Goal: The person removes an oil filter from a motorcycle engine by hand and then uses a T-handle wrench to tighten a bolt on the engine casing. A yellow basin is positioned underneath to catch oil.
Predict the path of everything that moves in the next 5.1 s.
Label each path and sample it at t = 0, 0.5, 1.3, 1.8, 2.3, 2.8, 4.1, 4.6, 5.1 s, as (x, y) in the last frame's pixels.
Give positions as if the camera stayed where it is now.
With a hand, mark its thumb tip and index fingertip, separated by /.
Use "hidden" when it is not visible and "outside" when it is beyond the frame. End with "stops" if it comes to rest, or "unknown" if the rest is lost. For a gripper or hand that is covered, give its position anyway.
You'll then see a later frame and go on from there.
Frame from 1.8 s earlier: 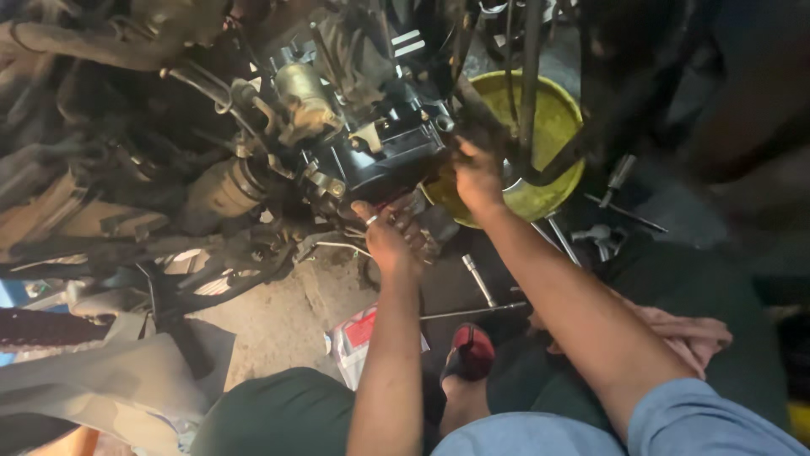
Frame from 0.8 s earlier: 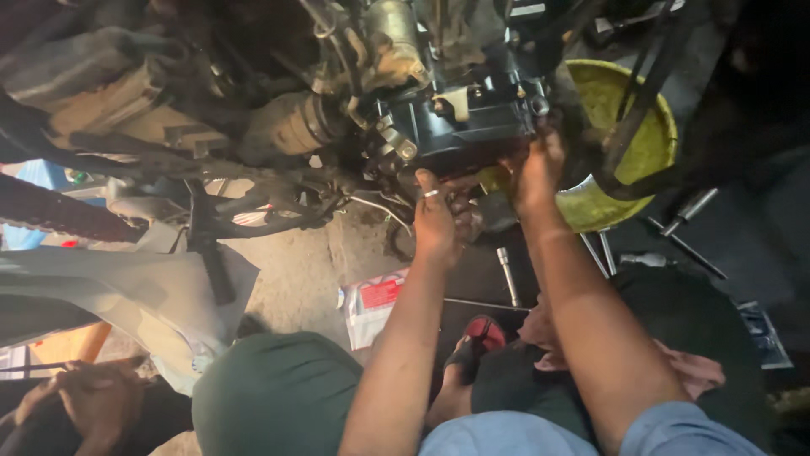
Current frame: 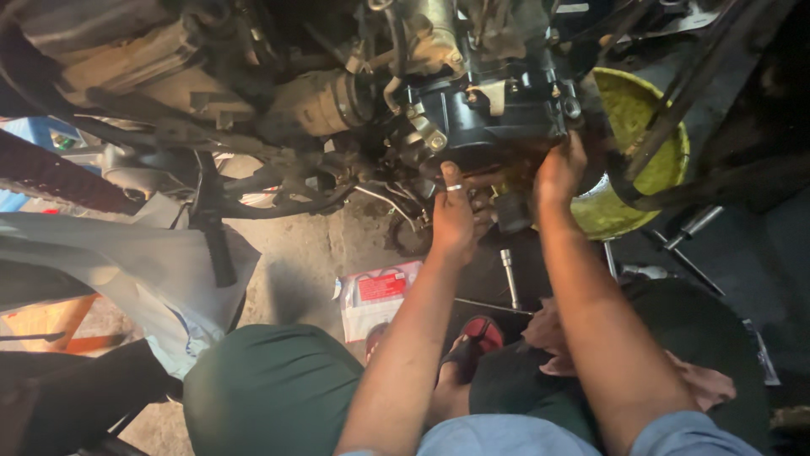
right hand: (566, 128)/(549, 128) (565, 114)/(556, 114) (480, 199)/(485, 175) (577, 146)/(584, 137) (522, 149)/(514, 144) (516, 158)/(510, 155) (514, 157)/(518, 147) (520, 156)/(520, 152) (516, 153)/(519, 155)

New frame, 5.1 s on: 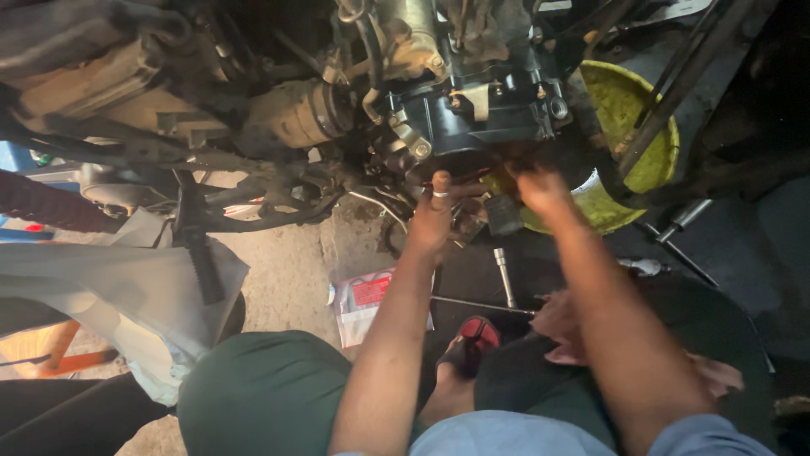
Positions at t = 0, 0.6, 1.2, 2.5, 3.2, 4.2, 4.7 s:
left hand: (439, 171)/(481, 189) (439, 171)/(483, 191) (440, 172)/(469, 186) (449, 171)/(443, 201) (459, 172)/(448, 206) (459, 169)/(456, 187) (456, 169)/(452, 196)
right hand: (503, 159)/(506, 161) (480, 217)/(479, 200) (585, 146)/(583, 93) (475, 164)/(460, 168) (476, 168)/(465, 168) (484, 161)/(473, 161) (482, 164)/(476, 167)

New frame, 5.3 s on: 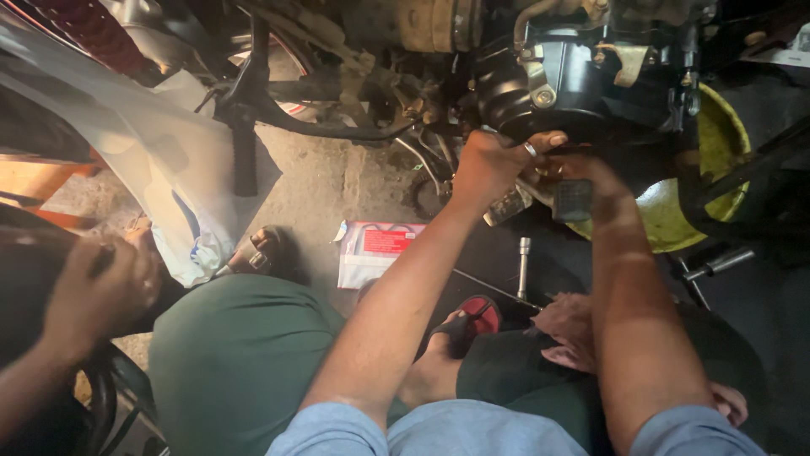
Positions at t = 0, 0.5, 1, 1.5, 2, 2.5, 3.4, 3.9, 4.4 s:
left hand: (546, 137)/(527, 167) (551, 139)/(532, 169) (554, 144)/(531, 174) (556, 140)/(544, 166) (610, 278)/(633, 252) (473, 253)/(468, 233) (522, 149)/(524, 142) (519, 160)/(512, 155) (530, 149)/(525, 148)
right hand: (563, 149)/(546, 139) (563, 144)/(544, 139) (567, 143)/(549, 143) (598, 164)/(608, 144) (618, 251)/(595, 242) (515, 259)/(506, 268) (522, 267)/(516, 253) (518, 270)/(510, 256) (518, 274)/(513, 257)

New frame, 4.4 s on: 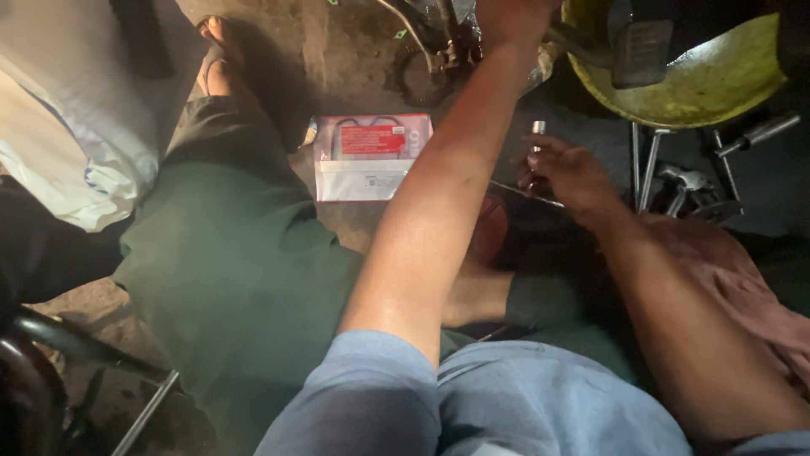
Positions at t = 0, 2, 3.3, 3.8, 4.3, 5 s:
red and white plastic parts packet: (370, 156) (370, 156) (389, 172) (392, 175) (363, 168) (357, 176)
left hand: outside (434, 10)/(426, 16) (407, 217)/(388, 191) (357, 180)/(347, 165) (381, 210)/(379, 165) (518, 183)/(499, 173)
right hand: (534, 161)/(526, 141) (669, 131)/(682, 130) (465, 216)/(468, 210) (478, 214)/(486, 209) (487, 233)/(493, 231) (631, 201)/(636, 200)

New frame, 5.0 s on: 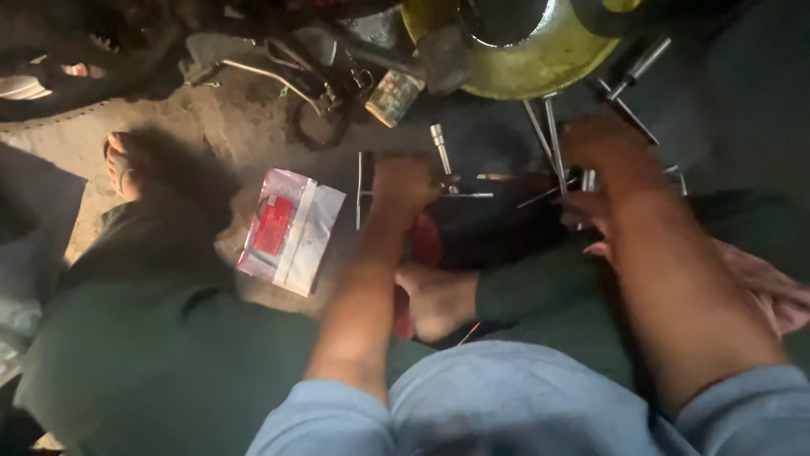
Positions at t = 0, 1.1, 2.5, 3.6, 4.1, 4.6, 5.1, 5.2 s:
long steel T-handle wrench: (540, 137) (498, 132) (311, 167) (271, 102) (254, 89) stops
left hand: (440, 182)/(422, 178) (415, 202)/(416, 203) (382, 255)/(390, 233) (412, 278)/(398, 255) (410, 305)/(406, 281) (396, 285)/(405, 273) (333, 257)/(375, 243) (326, 247)/(354, 228)
right hand: (551, 163)/(558, 159) (518, 158)/(518, 148) (356, 209)/(338, 157) (323, 183)/(310, 171) (296, 164)/(265, 121) (293, 155)/(258, 104) (291, 152)/(259, 95) (291, 147)/(262, 93)

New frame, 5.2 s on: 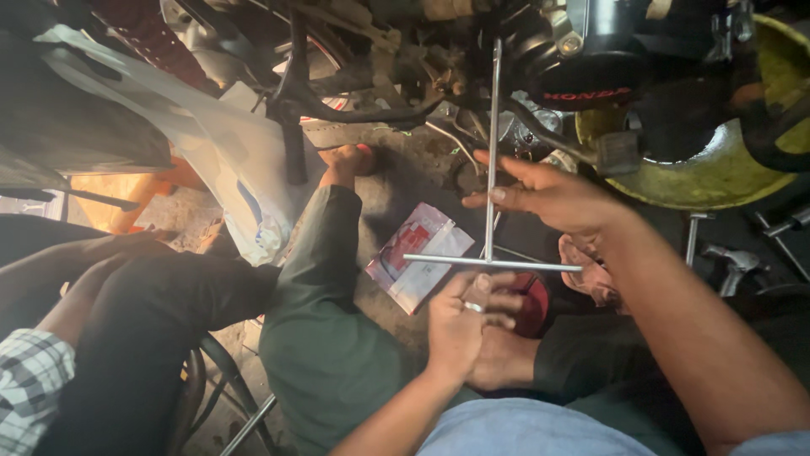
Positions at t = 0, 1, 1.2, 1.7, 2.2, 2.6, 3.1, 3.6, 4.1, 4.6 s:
long steel T-handle wrench: (492, 152) (486, 150) (486, 151) (518, 178) (713, 161) (721, 158) (708, 154) (708, 148) stops
left hand: (478, 275)/(499, 270) (451, 255)/(520, 267) (494, 243)/(469, 213) (527, 284)/(543, 241) (694, 238)/(706, 219) (708, 232)/(726, 213) (699, 236)/(720, 219) (705, 224)/(726, 228) (714, 205)/(757, 211) (718, 193)/(772, 178)
right hand: (492, 195)/(476, 156) (487, 183)/(473, 147) (486, 188)/(474, 152) (533, 220)/(517, 188) (749, 323)/(788, 278) (788, 311)/outside (783, 313)/outside (681, 386)/(677, 376) (653, 353)/(648, 342) (663, 370)/(657, 343)

